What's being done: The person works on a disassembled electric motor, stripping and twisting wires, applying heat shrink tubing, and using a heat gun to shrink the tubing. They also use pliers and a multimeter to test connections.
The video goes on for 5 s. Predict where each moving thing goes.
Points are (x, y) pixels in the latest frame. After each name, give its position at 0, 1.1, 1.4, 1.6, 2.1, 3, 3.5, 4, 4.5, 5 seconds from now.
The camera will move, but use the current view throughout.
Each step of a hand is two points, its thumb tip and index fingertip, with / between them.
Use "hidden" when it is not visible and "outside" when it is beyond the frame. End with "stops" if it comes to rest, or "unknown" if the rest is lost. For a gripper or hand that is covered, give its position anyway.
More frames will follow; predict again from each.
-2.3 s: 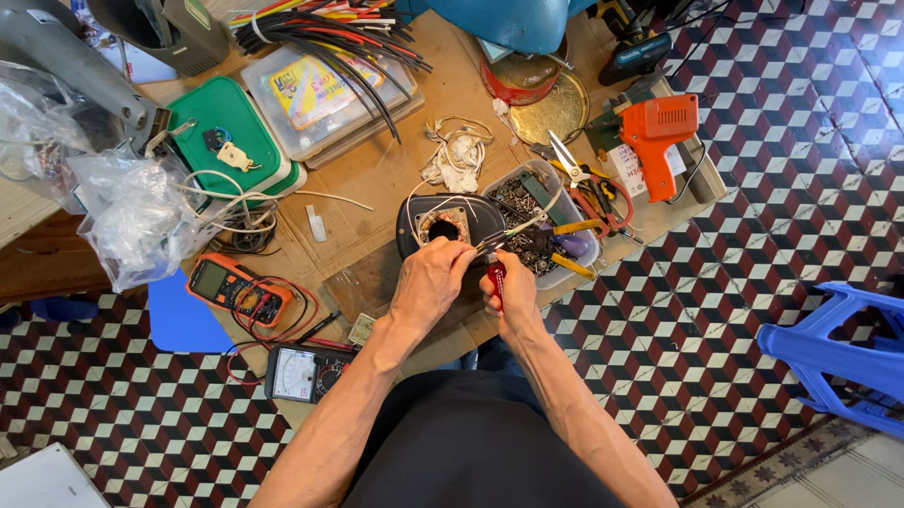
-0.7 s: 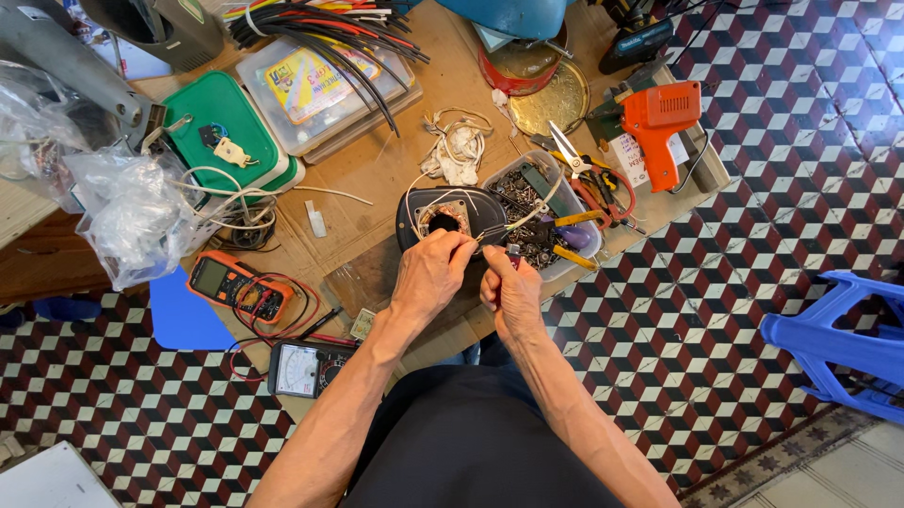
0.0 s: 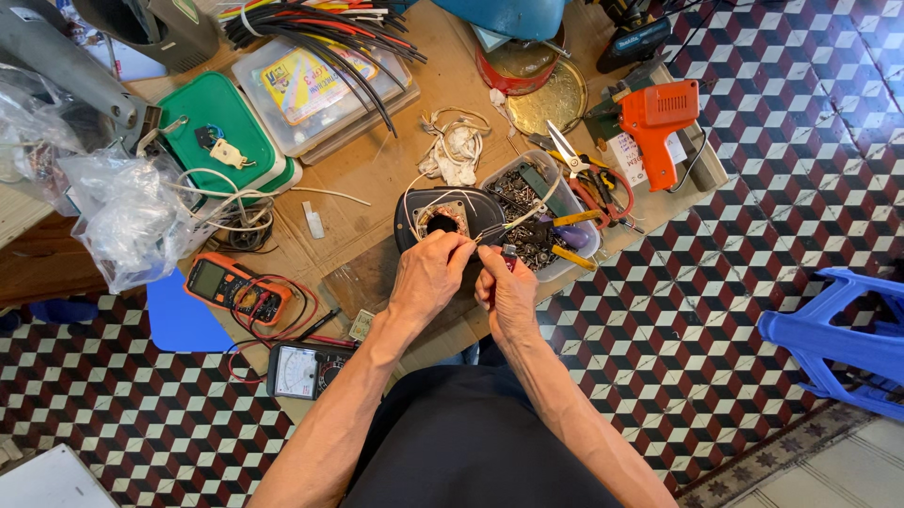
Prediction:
red lighter: (510, 258) (517, 255) (511, 285) (512, 284) (504, 282) (495, 272) (494, 272) (492, 277) (505, 268) (506, 266)
right hand: (486, 250)/(488, 253) (493, 244)/(494, 249) (514, 247)/(503, 253) (521, 252)/(503, 256) (505, 244)/(490, 271) (502, 248)/(488, 263) (501, 247)/(488, 260) (497, 249)/(486, 263) (514, 236)/(502, 252) (515, 237)/(505, 253)

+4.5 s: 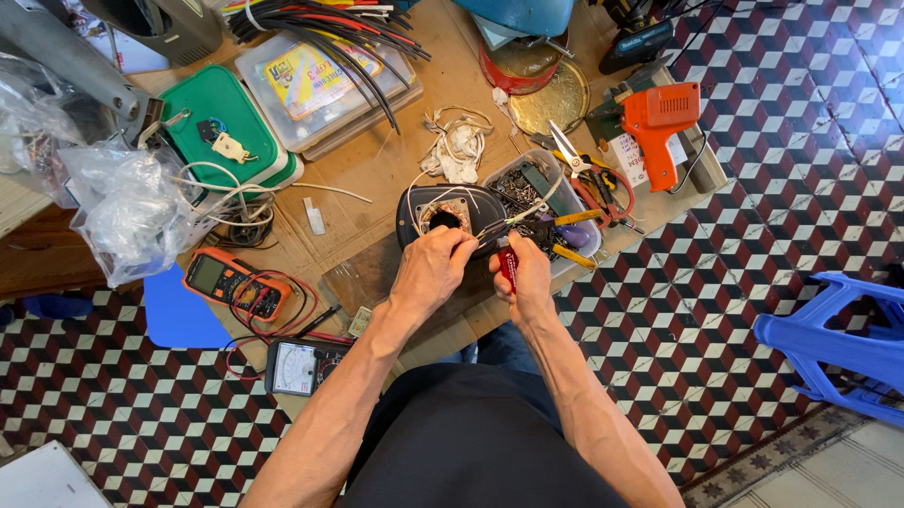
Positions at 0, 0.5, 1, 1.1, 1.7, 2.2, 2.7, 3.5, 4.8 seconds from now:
red lighter: (507, 264) (509, 262) (509, 259) (512, 258) (513, 258) (512, 256) (496, 261) (507, 261) (523, 287)
right hand: (517, 233)/(505, 248) (518, 233)/(507, 249) (521, 229)/(510, 245) (523, 229)/(512, 245) (524, 230)/(514, 247) (522, 230)/(512, 248) (509, 234)/(498, 254) (522, 231)/(508, 250) (532, 259)/(514, 261)

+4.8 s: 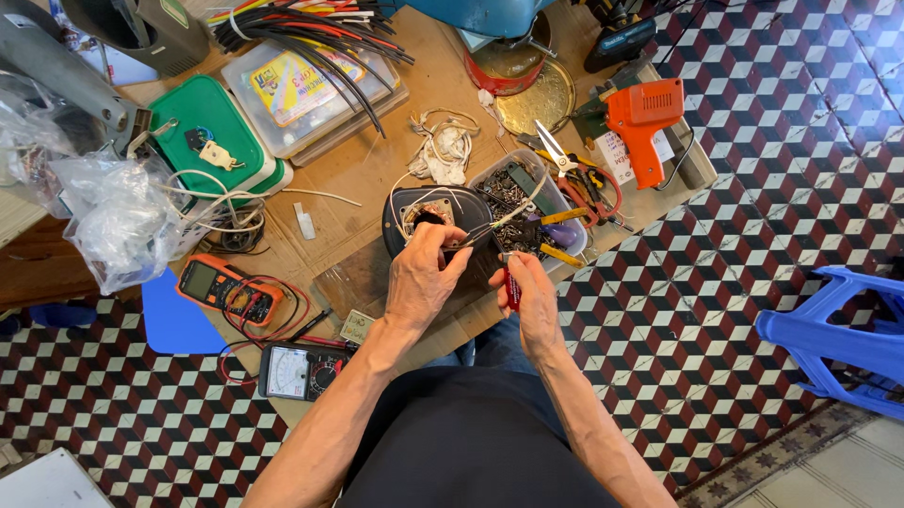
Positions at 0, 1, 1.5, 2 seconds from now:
red lighter: (511, 286) (492, 268) (477, 260) (479, 261)
right hand: (519, 258)/(502, 261) (492, 232)/(482, 257) (479, 231)/(469, 248) (484, 232)/(469, 247)

